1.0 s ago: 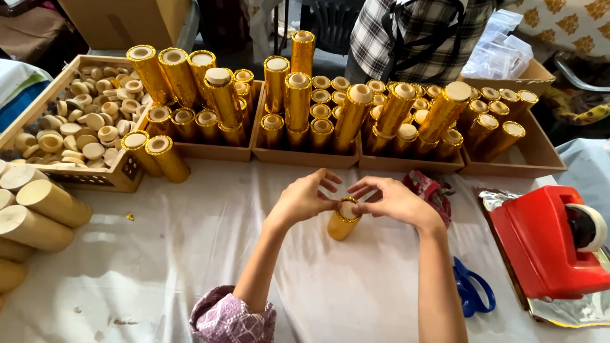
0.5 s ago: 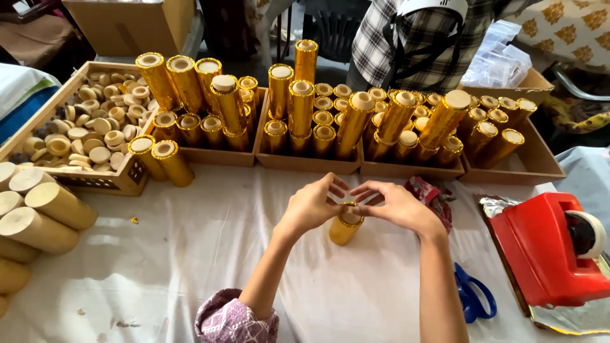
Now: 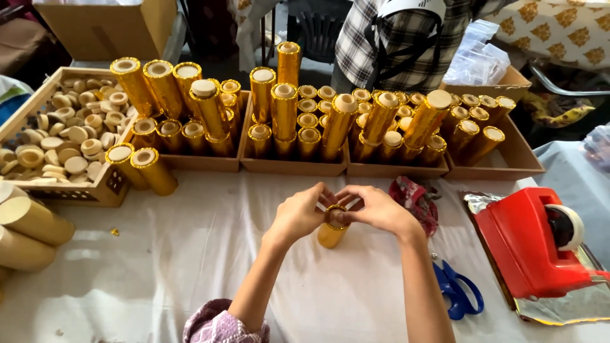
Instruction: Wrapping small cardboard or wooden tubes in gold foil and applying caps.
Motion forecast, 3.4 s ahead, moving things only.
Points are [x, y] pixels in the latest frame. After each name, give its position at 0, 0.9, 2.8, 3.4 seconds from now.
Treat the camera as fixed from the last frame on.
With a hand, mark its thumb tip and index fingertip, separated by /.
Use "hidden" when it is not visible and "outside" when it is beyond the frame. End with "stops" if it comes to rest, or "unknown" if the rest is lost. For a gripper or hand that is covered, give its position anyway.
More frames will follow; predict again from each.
gold foil-wrapped tube: [333, 227] [339, 226] [500, 133] [494, 125]
left hand: [337, 216]/[329, 199] [241, 148]/[232, 131] [126, 200]/[122, 205] [128, 187]/[128, 188]
right hand: [336, 220]/[336, 202] [336, 235]/[327, 208] [496, 126]/[518, 120] [490, 143]/[500, 133]

